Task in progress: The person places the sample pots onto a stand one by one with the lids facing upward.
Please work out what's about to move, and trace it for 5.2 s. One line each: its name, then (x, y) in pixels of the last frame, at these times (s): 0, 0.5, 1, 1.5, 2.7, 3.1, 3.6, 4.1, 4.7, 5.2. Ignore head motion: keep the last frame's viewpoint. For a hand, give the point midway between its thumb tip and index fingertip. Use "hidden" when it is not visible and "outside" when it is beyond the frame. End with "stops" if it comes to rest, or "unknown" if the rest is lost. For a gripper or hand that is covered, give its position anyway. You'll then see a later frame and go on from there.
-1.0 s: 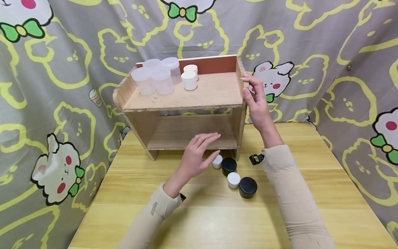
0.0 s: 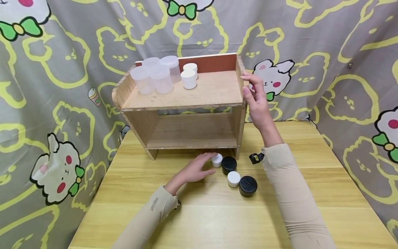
small white sample pot: (217, 160) (216, 164) (215, 165) (214, 161) (215, 135) (216, 120) (211, 88) (208, 67) (206, 62) (207, 65)
left hand: (217, 163) (220, 164) (218, 165) (218, 160) (218, 135) (219, 118) (215, 85) (211, 62) (209, 56) (209, 59)

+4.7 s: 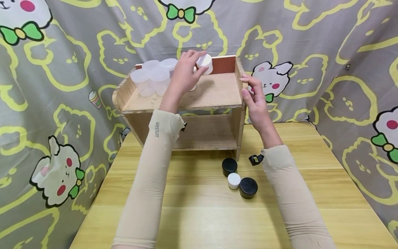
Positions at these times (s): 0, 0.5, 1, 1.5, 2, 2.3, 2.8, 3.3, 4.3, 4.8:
small white sample pot: (205, 64) (206, 68) (206, 70) (205, 72) stops
left hand: (208, 58) (208, 62) (207, 64) (206, 66) (206, 66) (205, 67) (205, 67) (205, 67) (209, 66) (221, 105)

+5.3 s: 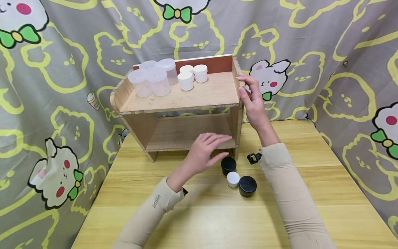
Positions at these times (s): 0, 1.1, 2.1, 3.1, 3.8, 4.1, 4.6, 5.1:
small white sample pot: (233, 179) (233, 180) (233, 181) (233, 181) (230, 166) (228, 155) (227, 139) (224, 119)
left hand: (230, 146) (236, 181) (235, 183) (235, 182) (233, 166) (230, 154) (229, 137) (226, 116)

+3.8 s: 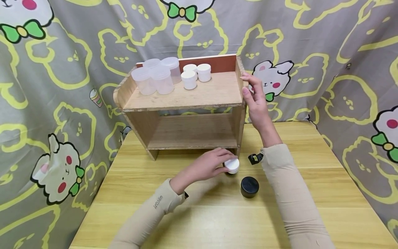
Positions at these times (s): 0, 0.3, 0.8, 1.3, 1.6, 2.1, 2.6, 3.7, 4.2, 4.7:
small white sample pot: (232, 165) (231, 154) (231, 138) (229, 118) (223, 104) (213, 87) (209, 76) (205, 77) stops
left hand: (235, 166) (233, 154) (232, 137) (230, 116) (224, 102) (215, 84) (210, 72) (206, 71) stops

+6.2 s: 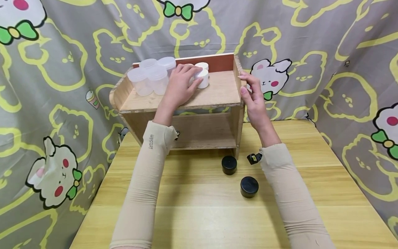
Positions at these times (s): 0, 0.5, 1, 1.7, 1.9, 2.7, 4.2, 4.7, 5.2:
left hand: (203, 73) (202, 73) (201, 73) (201, 72) (201, 70) (215, 102) (234, 165) (233, 165) (233, 158)

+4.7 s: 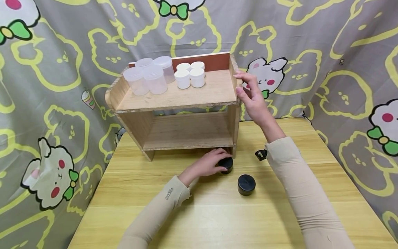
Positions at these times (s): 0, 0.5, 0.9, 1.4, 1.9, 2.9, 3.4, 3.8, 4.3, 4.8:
black sample pot: (226, 165) (225, 159) (225, 152) (219, 140) (217, 127) (214, 75) (215, 60) (216, 60) (218, 64) (218, 68)
left hand: (231, 164) (230, 157) (227, 149) (222, 136) (219, 122) (216, 68) (219, 52) (220, 51) (221, 55) (222, 59)

